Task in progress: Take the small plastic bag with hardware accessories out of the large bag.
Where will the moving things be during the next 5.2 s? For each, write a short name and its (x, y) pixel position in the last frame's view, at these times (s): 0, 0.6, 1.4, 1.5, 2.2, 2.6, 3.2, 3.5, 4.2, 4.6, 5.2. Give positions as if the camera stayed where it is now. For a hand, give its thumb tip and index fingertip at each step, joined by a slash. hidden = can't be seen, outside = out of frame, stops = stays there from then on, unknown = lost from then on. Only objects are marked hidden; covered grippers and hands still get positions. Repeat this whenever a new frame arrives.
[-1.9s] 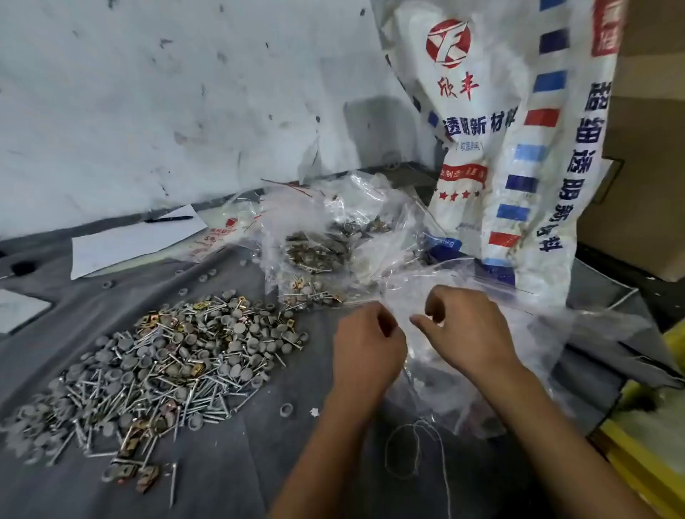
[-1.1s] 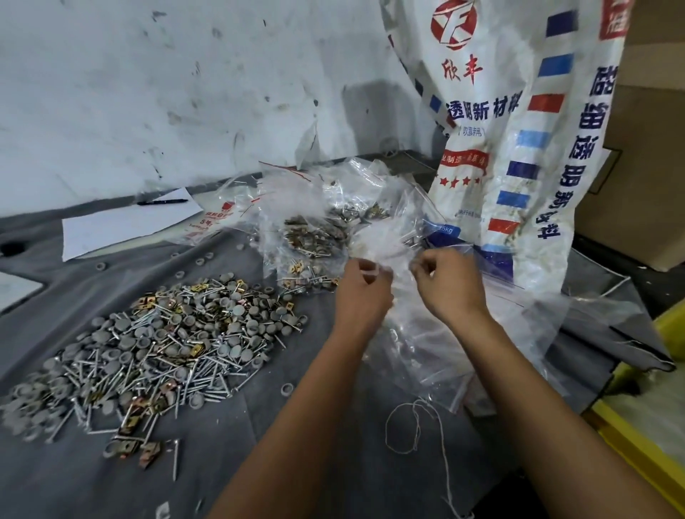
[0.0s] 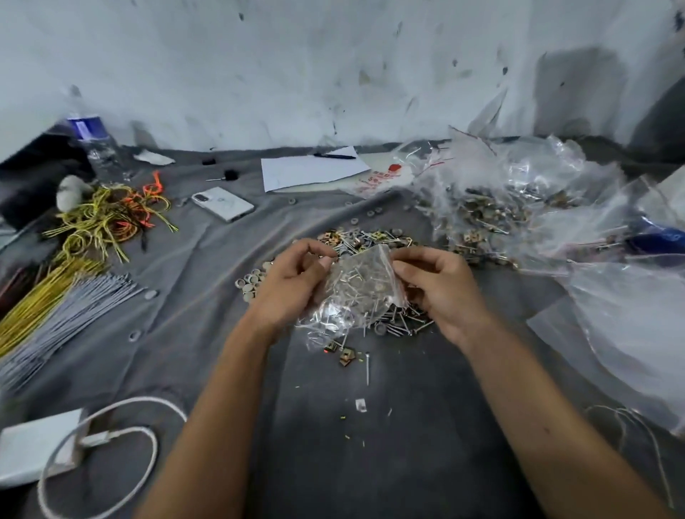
small clear zip bag: (351, 294) (350, 290) (347, 279) (347, 279) (353, 280) (335, 264) (312, 287) (345, 301) (345, 319) (343, 311) (344, 309)
left hand: (326, 263)/(332, 260) (331, 252)/(321, 252) (321, 260)/(300, 261) (358, 267)/(334, 277) (365, 286)/(345, 302) (319, 269)/(315, 265) (350, 293)/(350, 288) (351, 285)/(350, 279) (354, 286)/(347, 280) (337, 283)/(335, 278) (342, 286)/(339, 282)
right hand: (392, 268)/(390, 258) (388, 280)/(389, 285) (374, 288)/(388, 297) (366, 294)/(384, 302) (386, 272)/(390, 289) (365, 291)/(373, 301) (375, 317)/(383, 307) (368, 290)/(375, 286) (354, 310)/(353, 294) (373, 283)/(372, 276) (370, 300)/(373, 291)

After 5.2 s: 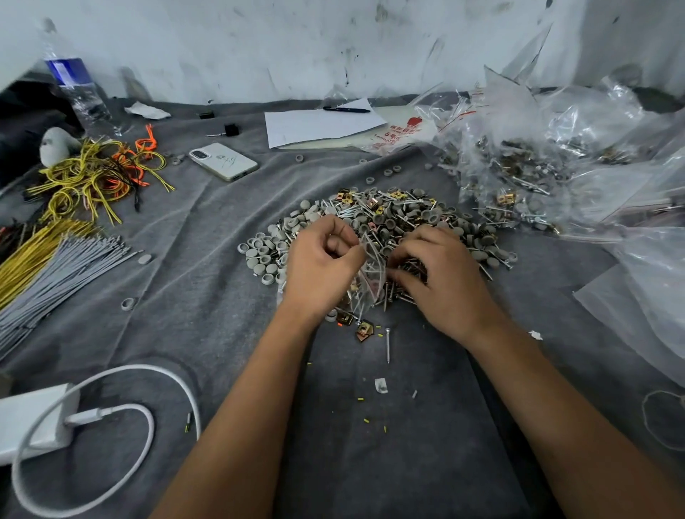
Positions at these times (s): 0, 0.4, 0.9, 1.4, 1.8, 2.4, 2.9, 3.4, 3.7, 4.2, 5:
small clear zip bag: (361, 278) (360, 283) (359, 278) (363, 278) (363, 290) (374, 276) (378, 281) stops
grey plastic cap: (501, 323) (501, 323) (501, 323) (501, 323) (501, 323) (501, 323) (456, 274) hidden hidden hidden hidden
left hand: (358, 252)/(355, 248) (364, 252)/(360, 250) (358, 251)/(355, 243) (361, 254)/(359, 249) (373, 255)/(371, 250) (377, 251)/(373, 248) (383, 255)/(377, 253) (375, 249)/(371, 243) (373, 251)/(368, 245) stops
right hand: (390, 269)/(394, 258) (385, 274)/(382, 257) (378, 285)/(386, 273) (400, 256)/(403, 247) (393, 277)/(389, 258) (466, 248)/(480, 258) (455, 275)/(456, 266) (390, 284)/(391, 273) (424, 245)/(427, 243) (414, 301)/(415, 291) (437, 282)/(438, 276)

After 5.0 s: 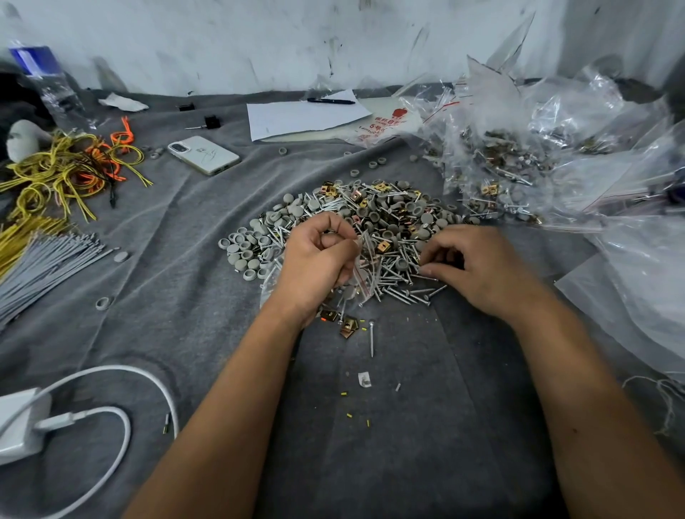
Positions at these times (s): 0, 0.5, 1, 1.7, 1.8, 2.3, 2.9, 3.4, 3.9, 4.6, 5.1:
small clear zip bag: (356, 276) (352, 282) (350, 278) (352, 278) (354, 277) (355, 284) (329, 254) (337, 257) (353, 275) stops
long silver screw: (371, 339) (371, 339) (371, 339) (406, 261) (394, 245) (378, 264) hidden hidden hidden hidden hidden
left hand: (353, 249)/(352, 243) (363, 249)/(356, 248) (348, 242)/(344, 236) (351, 244)/(350, 239) (354, 246)/(353, 240) (366, 249)/(359, 247) (322, 223)/(318, 221) (328, 228)/(325, 225) (353, 242)/(352, 235) (342, 236)/(339, 232) (348, 239)/(345, 233)
right hand: (421, 275)/(422, 268) (378, 275)/(377, 265) (368, 307)/(383, 298) (391, 243)/(393, 257) (394, 243)/(395, 249) (379, 273)/(374, 249) (382, 302)/(396, 293) (379, 300)/(387, 295) (396, 234)/(409, 229) (381, 257)/(387, 253) (398, 244)/(390, 231)

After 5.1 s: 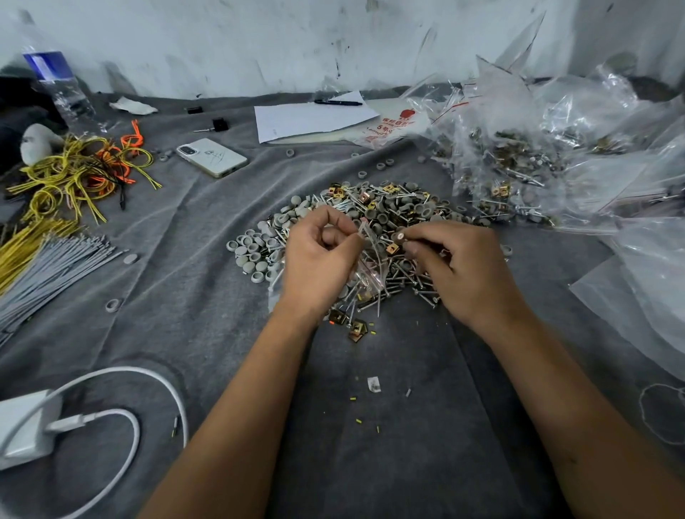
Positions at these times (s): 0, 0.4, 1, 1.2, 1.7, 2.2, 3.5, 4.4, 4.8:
small clear zip bag: (359, 275) (364, 287) (349, 264) (349, 264) (362, 271) (355, 267) (350, 262) (320, 246) (349, 267)
left hand: (356, 241)/(353, 236) (372, 245)/(367, 245) (338, 230)/(336, 227) (335, 231)/(334, 226) (356, 237)/(352, 235) (346, 231)/(343, 229) (340, 228)/(336, 225) (311, 219)/(310, 216) (349, 238)/(347, 235)
right hand: (407, 246)/(399, 233) (393, 274)/(383, 254) (368, 289)/(389, 288) (377, 288)/(387, 288) (400, 254)/(400, 249) (387, 248)/(396, 252) (397, 258)/(395, 249) (351, 290)/(354, 278) (401, 239)/(395, 240)

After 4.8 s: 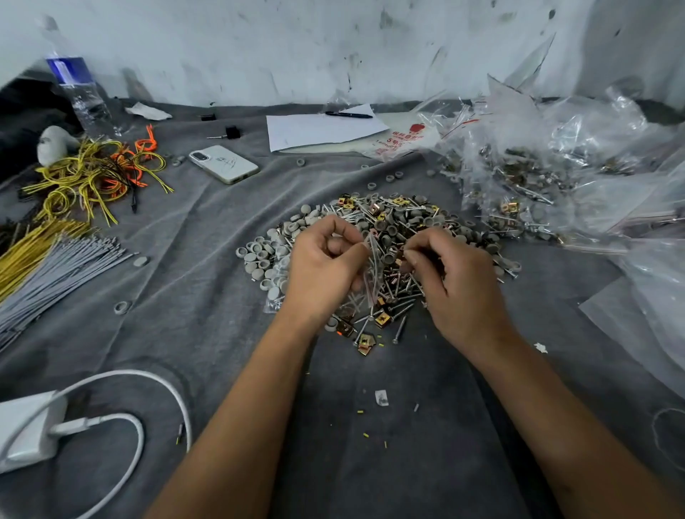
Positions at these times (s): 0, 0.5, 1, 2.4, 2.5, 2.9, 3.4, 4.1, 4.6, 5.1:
small clear zip bag: (359, 278) (354, 290) (349, 277) (310, 253) (310, 250) (344, 278) (340, 281) (325, 263) (348, 286) (341, 268)
left hand: (359, 249)/(358, 246) (368, 258)/(365, 254) (350, 243)/(348, 241) (303, 223)/(297, 224) (303, 223)/(297, 224) (346, 241)/(344, 238) (346, 242)/(342, 241) (324, 232)/(320, 232) (350, 253)/(350, 247) (342, 243)/(340, 242)
right hand: (412, 252)/(406, 253) (387, 286)/(386, 269) (376, 300)/(383, 285) (332, 303)/(338, 292) (332, 311)/(339, 301) (364, 261)/(366, 248) (361, 268)/(366, 254) (361, 292)/(363, 278) (373, 271)/(366, 257) (411, 251)/(408, 238)

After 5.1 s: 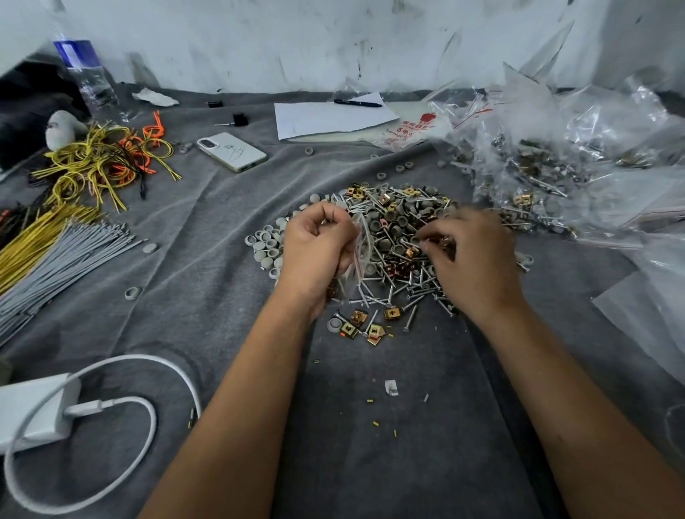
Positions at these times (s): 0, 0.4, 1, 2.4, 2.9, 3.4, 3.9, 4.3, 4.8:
small clear zip bag: (351, 257) (354, 258) (372, 268) (374, 267) (378, 273) (361, 260) (353, 262) stops
square brass clip: hidden hidden hidden (420, 230) (394, 252) hidden hidden hidden hidden
left hand: (353, 232)/(351, 230) (356, 234)/(355, 232) (378, 240)/(375, 238) (377, 239)/(376, 236) (377, 239)/(374, 235) (362, 223)/(357, 224) (356, 221)/(351, 221) stops
right hand: (422, 241)/(419, 228) (413, 257)/(411, 241) (439, 238)/(442, 225) (421, 234)/(416, 214) (400, 261)/(396, 241) (406, 239)/(395, 226) (412, 245)/(413, 229) (405, 232)/(405, 221) (410, 220)/(414, 220)

